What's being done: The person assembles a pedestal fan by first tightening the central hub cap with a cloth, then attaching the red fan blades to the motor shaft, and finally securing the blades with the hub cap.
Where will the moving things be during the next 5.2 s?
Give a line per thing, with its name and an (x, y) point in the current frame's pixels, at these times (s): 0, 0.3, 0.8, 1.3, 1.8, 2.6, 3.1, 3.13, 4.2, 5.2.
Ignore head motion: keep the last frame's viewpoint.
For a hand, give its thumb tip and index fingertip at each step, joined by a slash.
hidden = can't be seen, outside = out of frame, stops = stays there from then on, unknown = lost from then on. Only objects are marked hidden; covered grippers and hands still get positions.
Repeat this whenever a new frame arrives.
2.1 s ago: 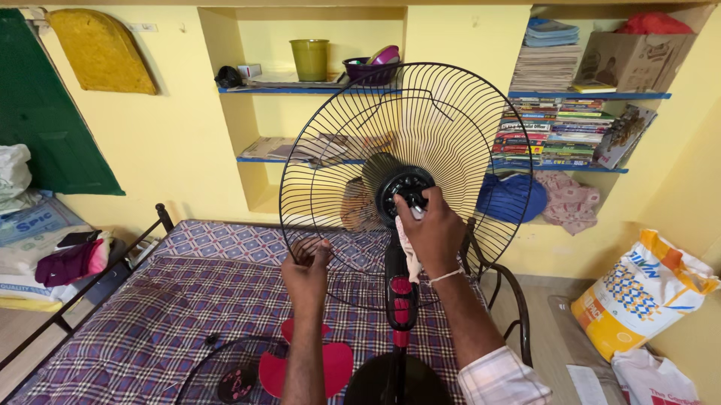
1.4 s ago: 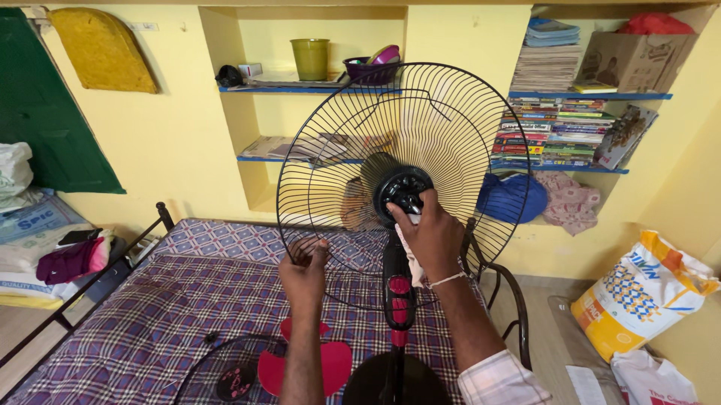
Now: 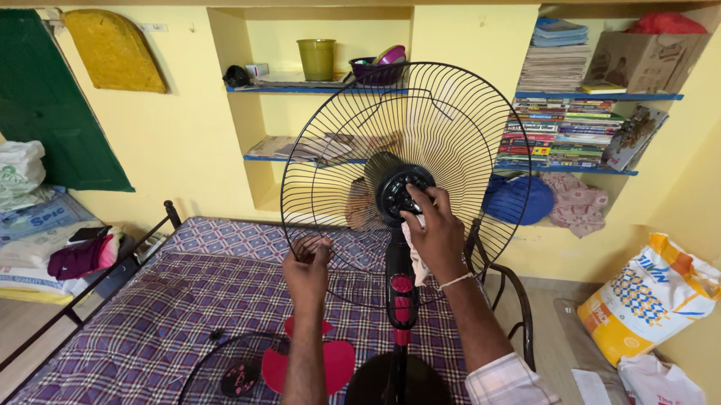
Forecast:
white and pink cloth: (416, 252) (418, 252) (417, 252) (430, 247) (431, 246) (432, 254) (431, 252) (431, 252) (425, 255) (423, 256)
left hand: (325, 241)/(325, 239) (325, 241)/(324, 238) (313, 240)/(279, 234) (414, 215)/(409, 184) (416, 216)/(399, 191) (415, 214)/(398, 200) (414, 216)/(402, 188) (414, 216)/(402, 188) (417, 215)/(401, 185) (407, 208)/(404, 179)
right hand: (401, 214)/(411, 188) (403, 216)/(404, 187) (404, 217)/(422, 184) (414, 216)/(417, 183) (418, 213)/(420, 184) (418, 218)/(423, 185) (418, 215)/(420, 182) (418, 215)/(420, 182) (417, 216)/(422, 182) (411, 216)/(426, 189)

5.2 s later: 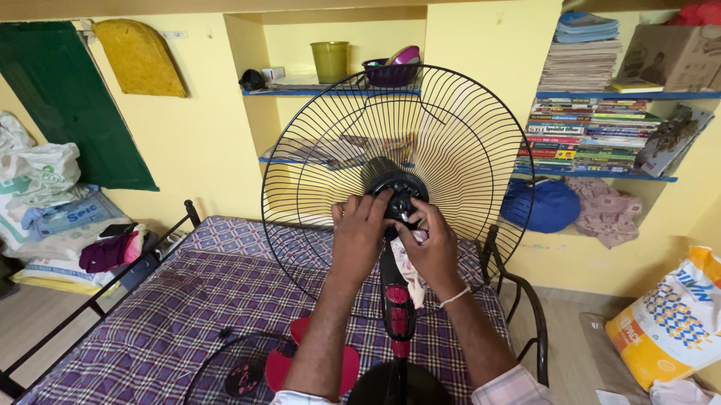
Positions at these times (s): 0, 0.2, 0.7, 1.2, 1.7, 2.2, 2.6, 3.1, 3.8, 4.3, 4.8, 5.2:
white and pink cloth: (409, 269) (409, 267) (411, 264) (416, 261) (413, 263) (416, 261) (415, 262) (412, 259) (407, 256) (407, 254) (407, 258) (401, 268)
left hand: (392, 219)/(387, 189) (391, 219)/(389, 194) (395, 226)/(389, 197) (402, 227)/(381, 212) (395, 226)/(381, 216) (397, 229)/(383, 196) stops
right hand: (398, 226)/(413, 199) (395, 225)/(416, 203) (400, 225)/(412, 197) (407, 221)/(407, 188) (393, 226)/(401, 190) (401, 221)/(395, 188) (399, 222)/(408, 190) (402, 215)/(406, 189) (402, 210)/(403, 192) (405, 207)/(410, 193) (403, 212)/(414, 190) (386, 221)/(413, 194)

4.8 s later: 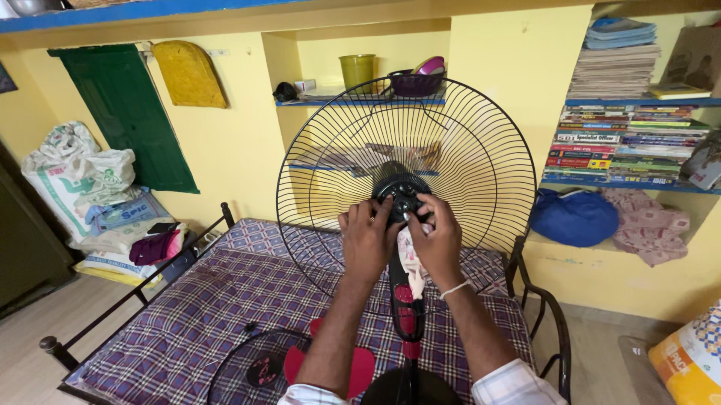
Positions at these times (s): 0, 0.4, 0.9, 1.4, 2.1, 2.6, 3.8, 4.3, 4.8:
white and pink cloth: (411, 259) (404, 268) (414, 264) (423, 270) (420, 269) (420, 268) (419, 268) (421, 269) (431, 276)
left hand: (401, 226)/(388, 196) (393, 229)/(389, 198) (343, 213)/(340, 195) (387, 221)/(379, 203) (397, 226)/(386, 197) (392, 228)/(376, 193) (387, 232)/(358, 189) (393, 237)/(369, 194) (411, 236)/(408, 199)
right hand: (409, 215)/(420, 194) (392, 223)/(418, 198) (396, 226)/(413, 198) (404, 233)/(410, 196) (404, 230)/(415, 193) (400, 228)/(411, 199) (403, 220)/(425, 200) (407, 209)/(432, 210) (413, 224)/(433, 212)

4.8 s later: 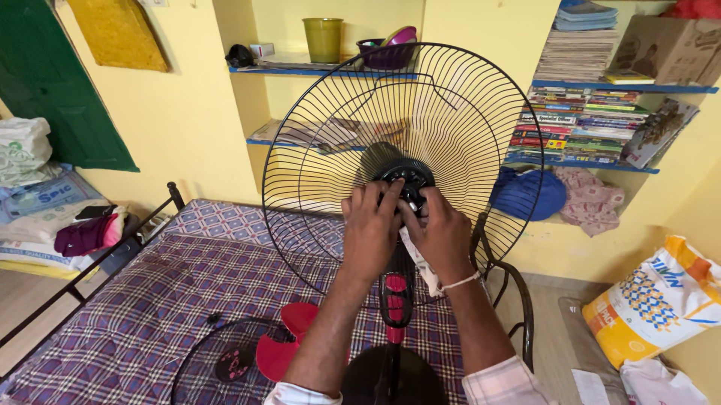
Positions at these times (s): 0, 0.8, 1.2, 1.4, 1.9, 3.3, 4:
white and pink cloth: (420, 260) (423, 260) (414, 263) (414, 264) (416, 265) (435, 263) (433, 259)
right hand: (401, 206)/(421, 193) (404, 213)/(419, 186) (397, 211)/(424, 197) (397, 211)/(425, 199) (398, 212)/(426, 185) (414, 211)/(408, 173) (415, 210)/(419, 182)

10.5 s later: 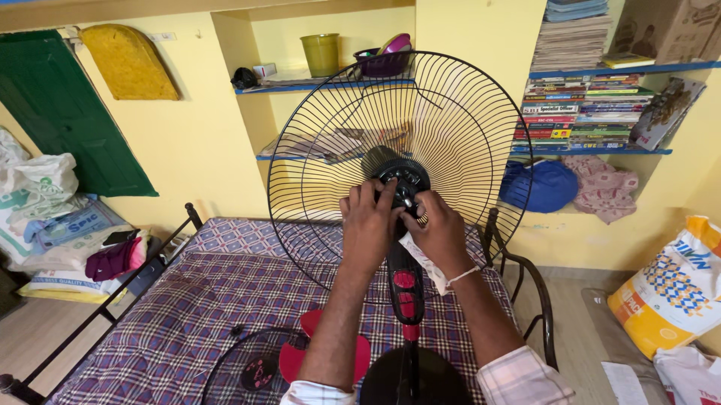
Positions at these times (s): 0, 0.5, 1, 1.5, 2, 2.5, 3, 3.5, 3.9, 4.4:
black round hub cap nut: (403, 189) (404, 191) (402, 193) (403, 194) (401, 195) (396, 196) (392, 196) (391, 198) (395, 196) (389, 199)
white and pink cloth: (428, 264) (428, 264) (429, 267) (426, 265) (417, 264) (407, 261) (398, 260) (401, 261) (402, 252) (395, 263)
left hand: (402, 210)/(392, 179) (388, 210)/(395, 177) (397, 203)/(393, 184) (395, 197)/(389, 188) (303, 230)/(255, 220) (321, 247)/(319, 239) (318, 248)/(317, 237) (318, 247)/(317, 238) (318, 247)/(316, 236) (315, 243)/(314, 232)
right hand: (404, 216)/(417, 201) (402, 216)/(416, 186) (403, 216)/(414, 184) (398, 216)/(411, 179) (395, 216)/(404, 183) (395, 213)/(396, 186) (380, 202)/(403, 188) (376, 211)/(400, 180) (381, 195)/(413, 198) (373, 214)/(401, 179)

